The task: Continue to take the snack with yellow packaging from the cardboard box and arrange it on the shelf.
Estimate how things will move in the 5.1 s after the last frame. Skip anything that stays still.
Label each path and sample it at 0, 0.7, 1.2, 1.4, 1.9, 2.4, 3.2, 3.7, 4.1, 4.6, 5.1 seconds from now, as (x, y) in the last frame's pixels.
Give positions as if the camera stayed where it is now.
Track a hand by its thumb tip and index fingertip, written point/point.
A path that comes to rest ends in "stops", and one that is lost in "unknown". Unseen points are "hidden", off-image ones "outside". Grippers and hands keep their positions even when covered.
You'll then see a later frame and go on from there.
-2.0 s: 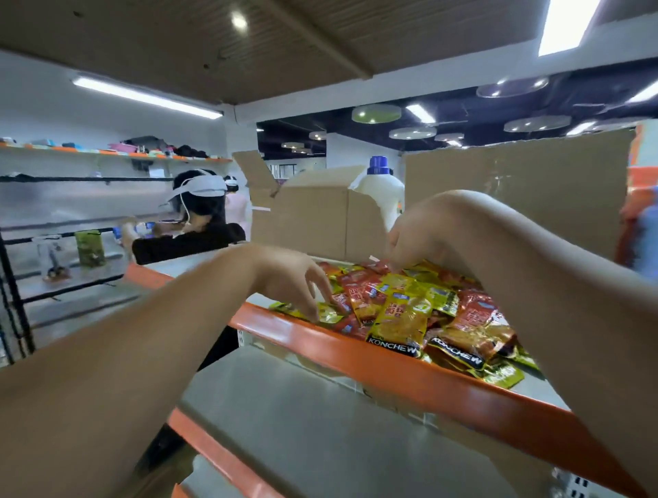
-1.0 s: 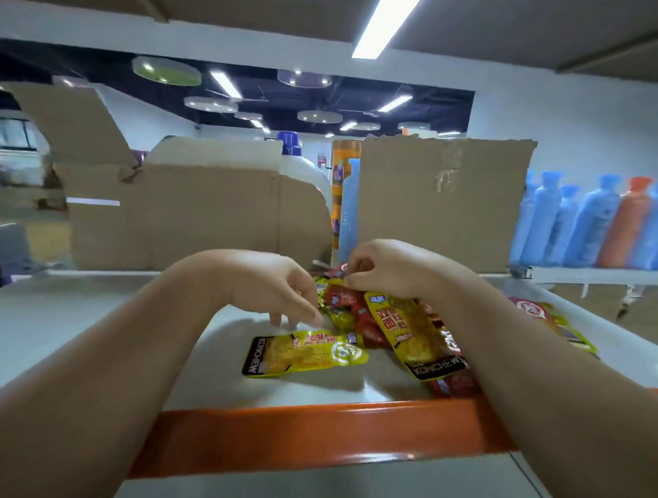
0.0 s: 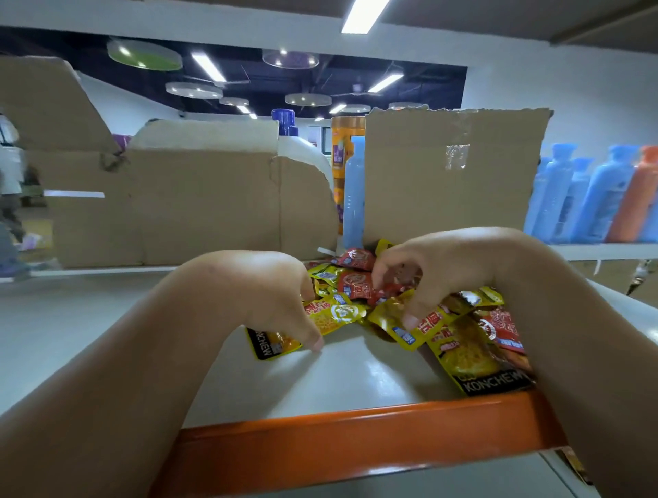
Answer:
yellow snack packet: (311, 322) (309, 313) (322, 292) (375, 258) outside outside outside outside outside outside outside
yellow snack packet: (427, 313) (404, 291) (404, 279) (454, 231) outside outside outside outside outside outside outside
left hand: (325, 346)/(312, 294) (320, 331)/(325, 283) (328, 309)/(341, 277) (394, 289)/(392, 249) outside outside outside outside outside outside outside
right hand: (403, 332)/(376, 294) (405, 313)/(375, 280) (405, 300)/(390, 267) (445, 256)/(458, 226) outside outside outside outside outside outside outside

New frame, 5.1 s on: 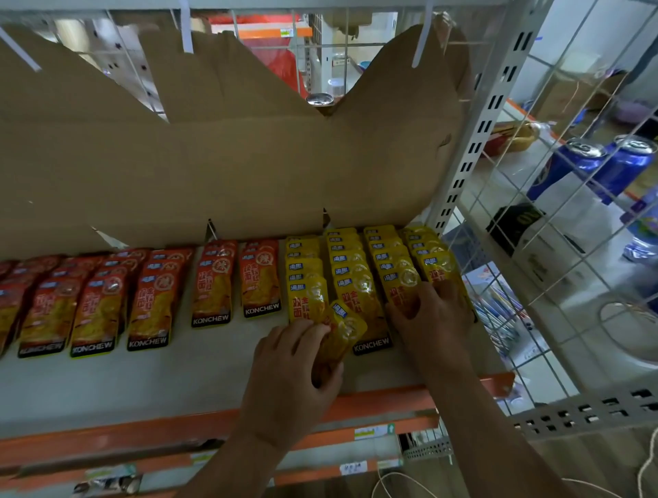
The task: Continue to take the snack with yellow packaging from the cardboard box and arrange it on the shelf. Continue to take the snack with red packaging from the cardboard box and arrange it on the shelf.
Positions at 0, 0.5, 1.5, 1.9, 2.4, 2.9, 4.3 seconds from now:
yellow snack packet: (337, 337) (337, 336) (338, 337) (338, 337) (339, 335) (399, 320) (448, 286)
left hand: (339, 367)/(325, 333) (339, 365)/(324, 333) (339, 367)/(322, 331) (339, 368)/(323, 332) (345, 364)/(325, 329) (392, 389)/(393, 339) (383, 370)/(372, 330)
right hand: (386, 310)/(413, 302) (387, 307)/(414, 302) (375, 329)/(385, 329) (377, 331)/(385, 330) (359, 364)/(359, 363) (394, 352)/(418, 312) (437, 308)/(464, 292)

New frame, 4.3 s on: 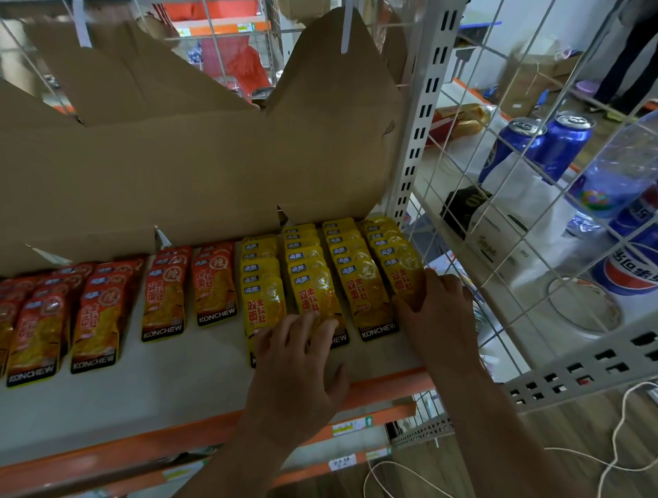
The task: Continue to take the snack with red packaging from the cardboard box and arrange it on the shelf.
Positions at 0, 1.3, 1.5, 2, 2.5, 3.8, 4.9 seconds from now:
yellow snack packet: (405, 275) (417, 286) stops
left hand: (342, 367)/(330, 327) (290, 381)/(280, 335) (171, 414)/(157, 351) unknown
right hand: (396, 299)/(422, 279) (344, 332)/(366, 304) (242, 364)/(274, 313) unknown

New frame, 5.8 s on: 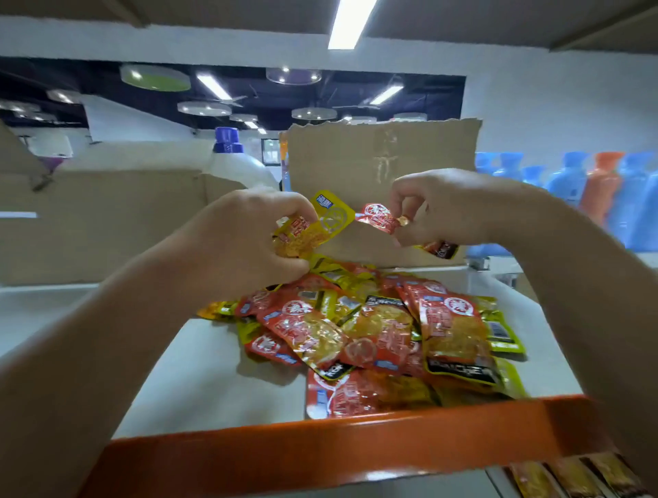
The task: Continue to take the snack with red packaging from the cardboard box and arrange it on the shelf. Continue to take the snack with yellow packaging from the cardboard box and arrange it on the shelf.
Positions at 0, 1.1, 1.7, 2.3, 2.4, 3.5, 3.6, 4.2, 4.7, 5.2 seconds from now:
yellow snack packet: (311, 226) outside outside outside outside outside outside outside outside outside
red snack packet: (399, 226) outside outside outside outside outside outside outside stops
left hand: (318, 269)/(322, 221) outside outside outside outside outside outside outside outside outside
right hand: (383, 243)/(393, 222) outside outside outside outside outside outside outside outside outside

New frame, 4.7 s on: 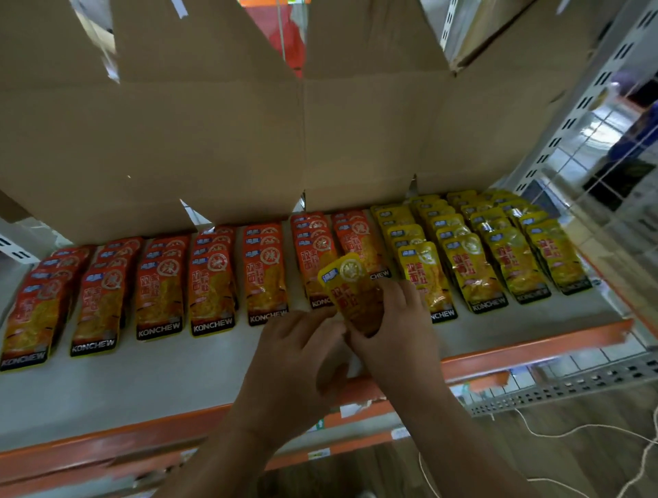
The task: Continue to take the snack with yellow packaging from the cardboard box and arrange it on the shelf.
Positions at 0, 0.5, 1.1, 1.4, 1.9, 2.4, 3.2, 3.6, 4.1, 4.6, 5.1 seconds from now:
yellow snack packet: (355, 294) (447, 288) (440, 286) (440, 285) (441, 286) (447, 303) hidden hidden hidden hidden hidden
left hand: (359, 360)/(342, 324) (393, 344)/(385, 310) (390, 343)/(382, 310) (389, 342)/(381, 310) (386, 336)/(373, 301) (317, 338)/(296, 305) unknown
right hand: (343, 323)/(375, 282) (427, 313)/(460, 290) (422, 306)/(456, 284) (420, 306)/(455, 286) (421, 307)/(445, 277) (342, 316)/(355, 282) unknown

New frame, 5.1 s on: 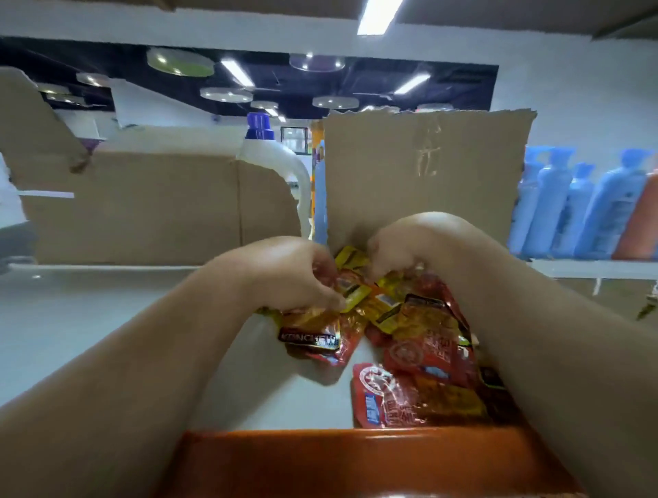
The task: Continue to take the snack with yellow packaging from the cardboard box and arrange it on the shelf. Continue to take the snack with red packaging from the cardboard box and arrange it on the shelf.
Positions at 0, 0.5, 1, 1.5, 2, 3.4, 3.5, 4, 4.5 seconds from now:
red snack packet: (311, 322) (306, 328) (290, 319) (297, 308) (331, 235) outside outside outside outside
yellow snack packet: (389, 279) (367, 240) (390, 291) (392, 292) (415, 202) outside outside outside outside
left hand: (346, 300)/(335, 279) (341, 318)/(334, 270) (328, 315)/(331, 275) (321, 302)/(319, 275) (337, 264)/(342, 223) outside outside outside outside
right hand: (367, 282)/(383, 275) (361, 245)/(347, 204) (376, 286)/(398, 280) (361, 308)/(375, 283) (385, 203)/(404, 190) outside outside outside outside

